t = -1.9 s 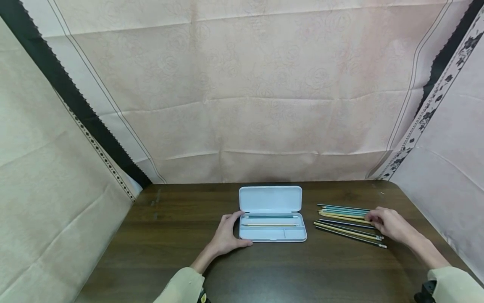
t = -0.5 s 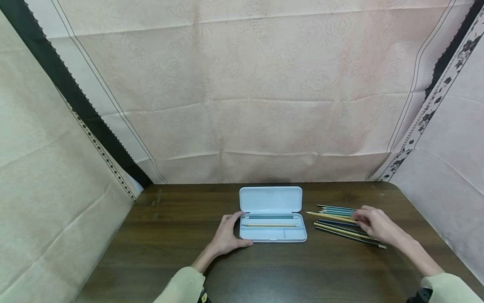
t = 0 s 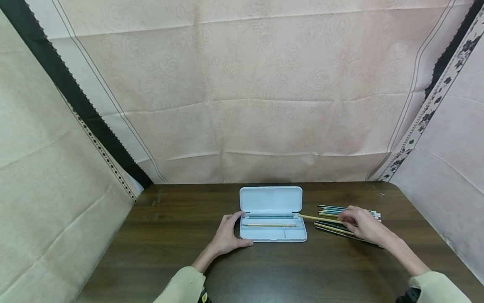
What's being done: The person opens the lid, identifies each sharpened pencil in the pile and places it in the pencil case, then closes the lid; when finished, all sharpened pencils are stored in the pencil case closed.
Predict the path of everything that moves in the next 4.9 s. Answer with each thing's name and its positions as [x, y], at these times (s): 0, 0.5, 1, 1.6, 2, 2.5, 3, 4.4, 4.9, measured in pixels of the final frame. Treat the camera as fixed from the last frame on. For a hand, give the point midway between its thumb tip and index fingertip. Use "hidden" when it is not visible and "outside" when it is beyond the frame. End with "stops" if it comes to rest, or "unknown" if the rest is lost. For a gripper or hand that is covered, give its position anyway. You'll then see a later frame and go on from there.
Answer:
yellow sharpened pencil: [321, 219] [306, 217] [289, 217] [276, 218] [271, 220] stops
right hand: [338, 222] [323, 220] [308, 220] [295, 221] [290, 222] [288, 223] [288, 222] [362, 217] [364, 217]

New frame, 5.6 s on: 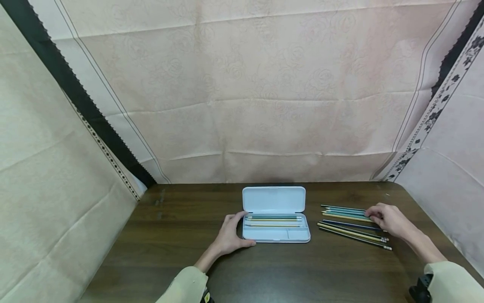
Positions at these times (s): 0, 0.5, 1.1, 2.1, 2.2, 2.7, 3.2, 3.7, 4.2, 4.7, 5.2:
teal sharpened pencil: [355, 215] [353, 216] [351, 216] [342, 214] [340, 214] [331, 216] [324, 218] [312, 218] [299, 218] [285, 218] [278, 219]
right hand: [367, 218] [365, 219] [365, 220] [358, 218] [357, 218] [347, 220] [338, 221] [328, 222] [316, 222] [306, 222] [298, 221]

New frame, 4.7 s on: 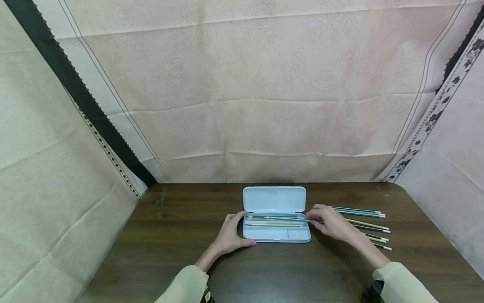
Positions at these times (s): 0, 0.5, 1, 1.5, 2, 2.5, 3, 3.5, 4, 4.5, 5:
teal sharpened pencil: [286, 218] [278, 219] [275, 220] stops
right hand: [307, 222] [299, 221] [294, 221] [290, 222] [300, 217] [337, 215] [357, 216] [366, 217] stops

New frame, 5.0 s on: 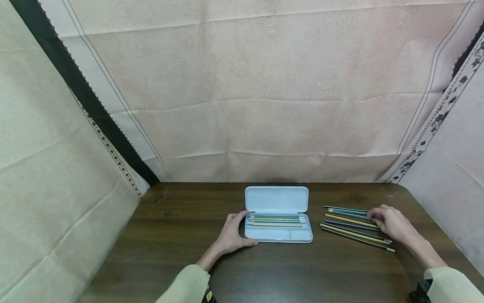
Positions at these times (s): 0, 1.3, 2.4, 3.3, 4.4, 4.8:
teal sharpened pencil: [357, 215] [352, 215] [336, 215] [318, 218] [287, 219] [280, 220]
right hand: [370, 219] [366, 220] [350, 218] [333, 221] [305, 221] [297, 222]

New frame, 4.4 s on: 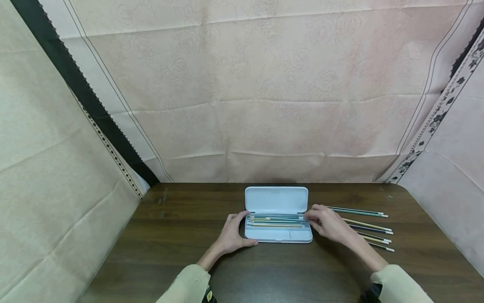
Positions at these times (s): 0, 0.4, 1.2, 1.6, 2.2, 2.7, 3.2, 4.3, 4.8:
teal sharpened pencil: [287, 219] [280, 220] [276, 221] stops
right hand: [305, 221] [297, 222] [289, 223] [287, 223] [321, 213] [349, 213] [364, 216] [370, 218] [369, 219]

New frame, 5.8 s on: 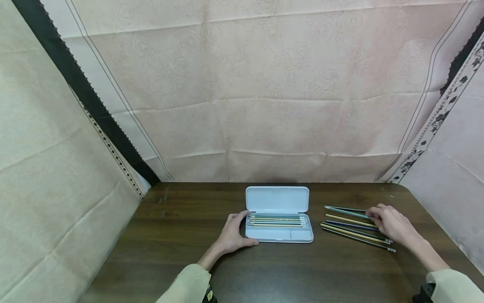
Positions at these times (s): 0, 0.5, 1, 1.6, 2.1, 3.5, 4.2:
teal sharpened pencil: [353, 214] [346, 213] [340, 214] [329, 216] [319, 217] [281, 220] [276, 221]
right hand: [368, 218] [361, 216] [354, 217] [343, 218] [334, 220] [300, 222] [292, 223]

